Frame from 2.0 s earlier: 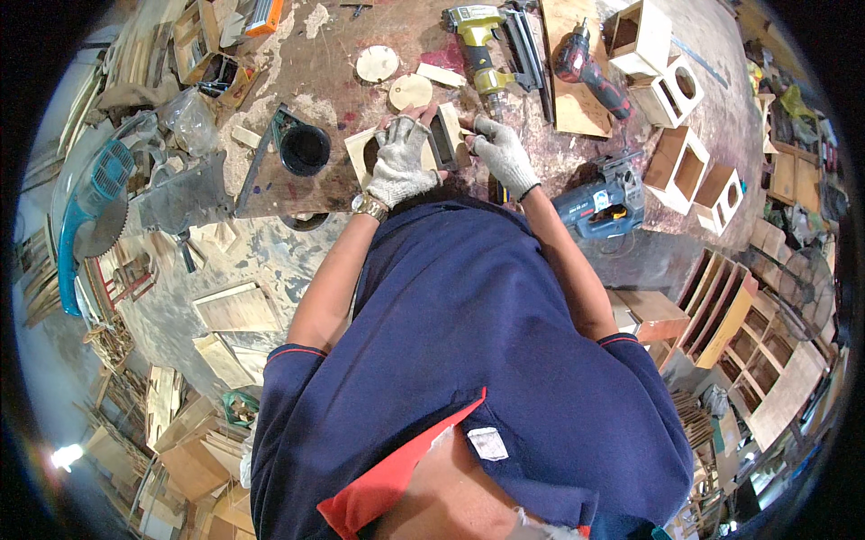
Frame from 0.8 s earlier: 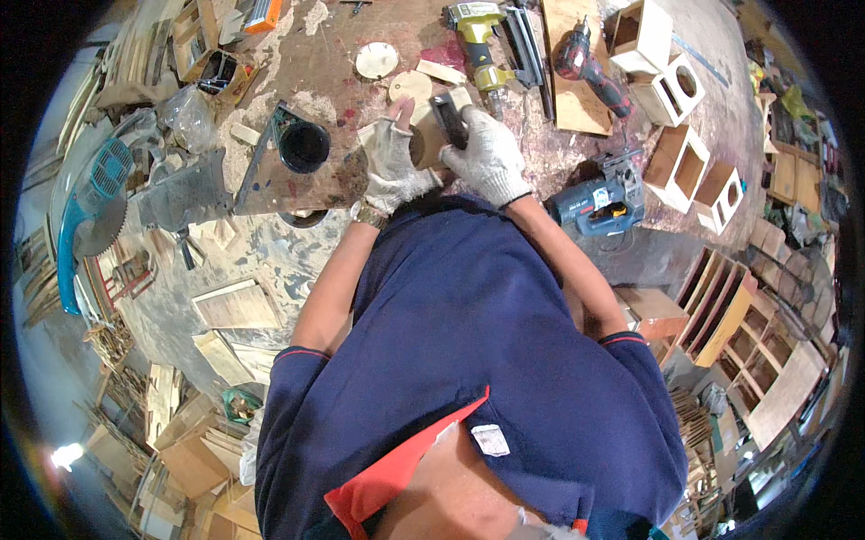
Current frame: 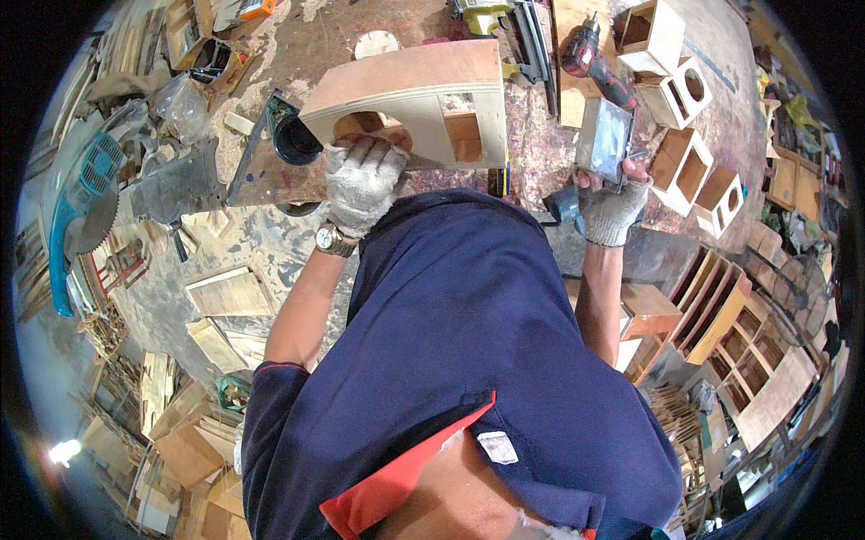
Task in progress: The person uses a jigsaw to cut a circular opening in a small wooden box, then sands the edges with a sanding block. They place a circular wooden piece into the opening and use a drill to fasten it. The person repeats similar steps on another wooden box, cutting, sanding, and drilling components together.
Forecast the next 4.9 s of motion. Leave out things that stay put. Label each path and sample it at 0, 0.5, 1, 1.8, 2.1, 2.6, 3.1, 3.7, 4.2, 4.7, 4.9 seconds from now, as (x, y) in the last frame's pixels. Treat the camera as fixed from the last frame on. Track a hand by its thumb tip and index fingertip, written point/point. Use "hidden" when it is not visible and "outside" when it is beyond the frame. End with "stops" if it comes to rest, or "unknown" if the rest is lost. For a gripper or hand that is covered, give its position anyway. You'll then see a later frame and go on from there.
wooden box with round hole and slot: (409, 108) (410, 105) (409, 109) (406, 114) (432, 120) (607, 178) (749, 214) (733, 208) stops
gray sanding block: (604, 140) (620, 151) (620, 152) (556, 149) (530, 148) (535, 151) stops
wooden box with round hole and slot: (677, 93) (677, 93) (677, 93) (677, 93) (677, 93) (677, 93) (677, 93) (671, 81) (718, 114) (728, 141) (728, 141)
left hand: (399, 178)/(396, 154) (398, 180)/(399, 151) (397, 188)/(396, 158) (402, 175)/(375, 162) (403, 180)/(391, 172) (532, 175)/(559, 171) (560, 184)/(600, 155) (562, 183)/(592, 148) (554, 184)/(589, 152) (546, 197)/(568, 155) (540, 209)/(554, 172)
right hand: (632, 162)/(606, 136) (642, 175)/(611, 134) (640, 173)/(605, 133) (569, 157)/(557, 158) (529, 157)/(544, 162) (657, 235)/(631, 172) (724, 210)/(736, 216) (639, 95)/(654, 88) (711, 132)/(719, 125) (687, 158)/(697, 161) (648, 161)/(656, 168)

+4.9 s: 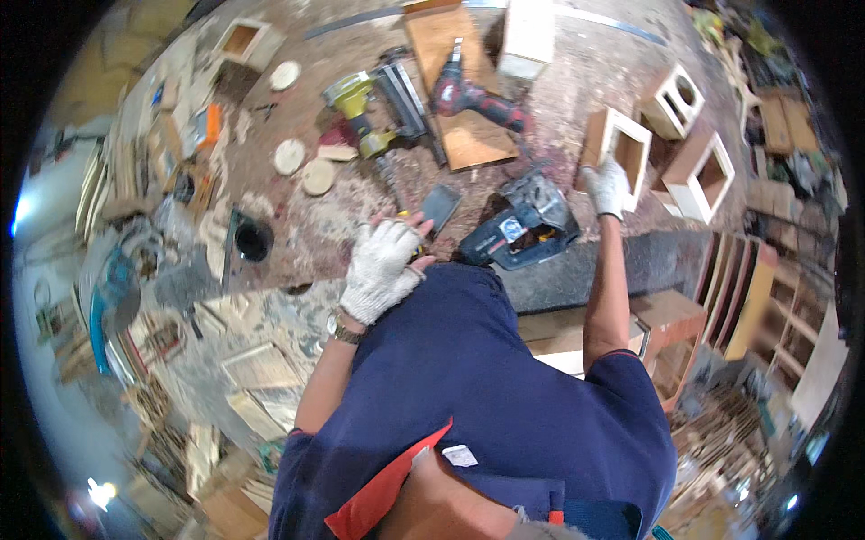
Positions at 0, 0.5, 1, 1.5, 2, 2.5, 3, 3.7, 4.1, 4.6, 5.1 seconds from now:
wooden box with pencil-marked face: (615, 155) (393, 196) (363, 233) (342, 212) (349, 216) (358, 212) (362, 219) (368, 223) stops
red and black cordless drill: (466, 96) (466, 96) (466, 96) (466, 96) (466, 96) (464, 83) (424, 279) (415, 288) (406, 289) (404, 285) (395, 289)
left hand: (429, 261)/(429, 223) (333, 226)/(360, 206) (351, 249)/(335, 242) (303, 210)/(293, 199) (336, 189)/(312, 179) (344, 187)/(319, 178) (361, 182)/(333, 170) (367, 186)/(337, 173) stops
right hand: (584, 165)/(599, 168) (452, 190)/(431, 194) (367, 253)/(389, 241) (428, 203)/(445, 194) (479, 144)/(499, 124) (479, 107)/(496, 93) (435, 313)/(448, 280) (422, 329)/(446, 290) (414, 330)/(441, 294) (415, 324)/(440, 295) (408, 329)/(434, 303)

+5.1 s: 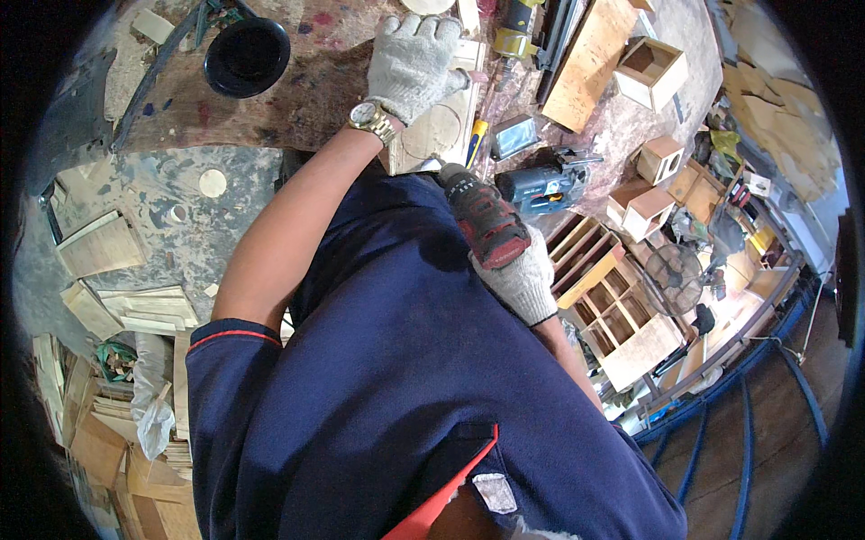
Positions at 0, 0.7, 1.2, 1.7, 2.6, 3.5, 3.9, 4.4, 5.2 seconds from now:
wooden box with pencil-marked face: (435, 108) (435, 108) (433, 108) (425, 107) (406, 112) (410, 109) stops
red and black cordless drill: (485, 219) (486, 213) (480, 200) (493, 223) (555, 214) (512, 209) stops
left hand: (475, 76)/(450, 29) (474, 75)/(447, 34) (470, 73)/(443, 35) (472, 81)/(440, 34) (404, 147)/(440, 75) (395, 147)/(432, 68) stops
right hand: (465, 257)/(485, 232) (467, 254)/(487, 229) (463, 234)/(480, 222) (474, 256)/(490, 231) (512, 232)/(535, 203) (485, 239)/(503, 213) (484, 240)/(503, 214) (480, 238)/(496, 226) (485, 241)/(504, 216)

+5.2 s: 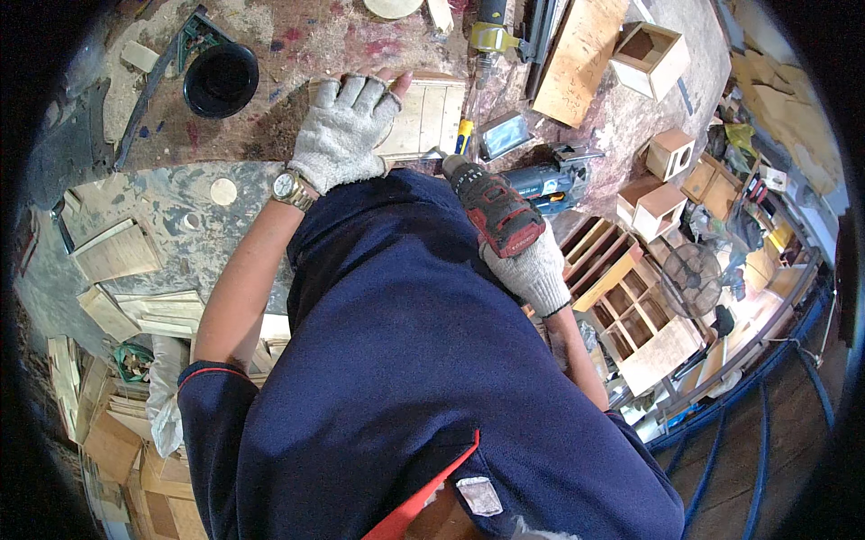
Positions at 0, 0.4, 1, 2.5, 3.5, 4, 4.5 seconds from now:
red and black cordless drill: (496, 208) (499, 208) (492, 210) (474, 218) (482, 218) (483, 214) (493, 208)

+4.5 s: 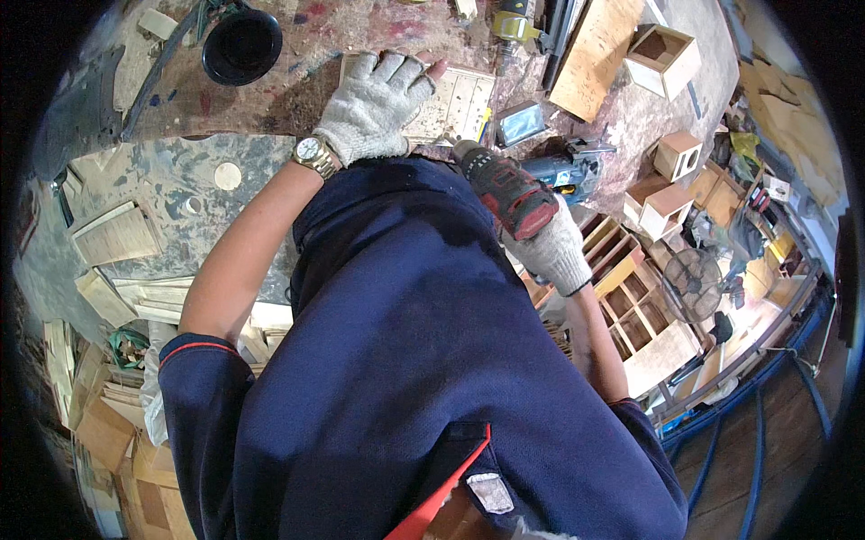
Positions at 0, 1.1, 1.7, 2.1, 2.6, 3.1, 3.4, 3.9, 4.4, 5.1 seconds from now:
wooden box with pencil-marked face: (422, 104) (421, 102) (416, 97) (390, 75) (393, 47) (393, 47) (393, 47) (393, 47) (393, 47) (417, 91)
red and black cordless drill: (510, 193) (482, 172) (628, 209) (626, 155) (619, 155) stops
blue jigsaw: (564, 171) (564, 171) (564, 171) (564, 171) (564, 171) (560, 173) (560, 172) (560, 174) (566, 182) (594, 261)
left hand: (406, 141)/(442, 62) (404, 140)/(439, 65) (391, 134)/(431, 55) (403, 69)/(389, 43) (363, 92)/(387, 1) (365, 80)/outside (363, 68)/outside (358, 63)/outside (357, 74)/outside (403, 138)/(426, 50)
right hand: (495, 231)/(509, 201) (480, 210)/(500, 191) (598, 219)/(609, 212) (611, 161)/(621, 169) (601, 165)/(603, 173) (576, 167)/(559, 171) (577, 165)/(558, 168) (578, 166)/(559, 170) (560, 175)/(556, 163) (535, 273)/(548, 252)

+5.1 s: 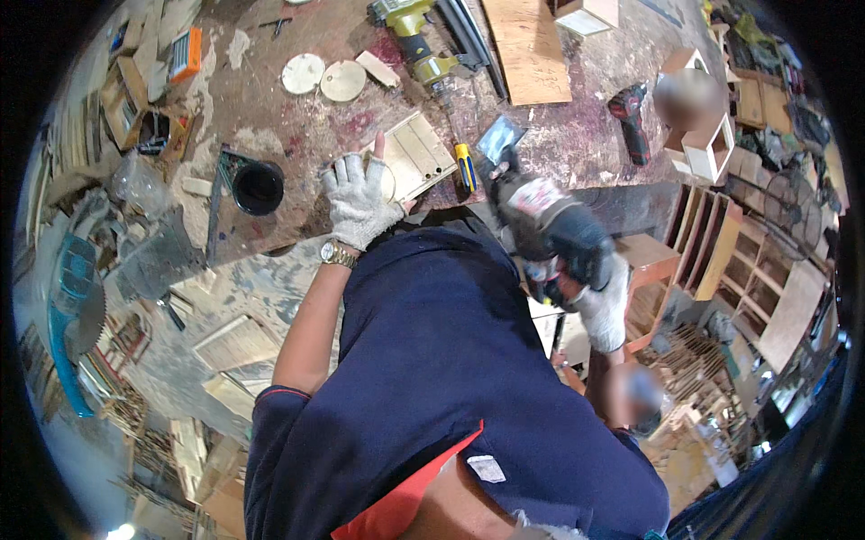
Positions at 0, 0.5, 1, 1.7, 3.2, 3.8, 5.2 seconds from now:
blue jigsaw: (551, 232) (468, 216) (455, 199) (454, 191) (455, 182) (455, 179) (434, 159)
left hand: (411, 203)/(378, 132) (417, 204)/(390, 131) (422, 205)/(394, 133) (412, 209)/(399, 135) (414, 189)/(379, 148) stops
right hand: (555, 274)/(566, 247) (506, 286)/(514, 250) (478, 254)/(493, 242) (478, 251)/(494, 234) (474, 244)/(488, 227) (472, 244)/(486, 228) (471, 230)/(485, 204)

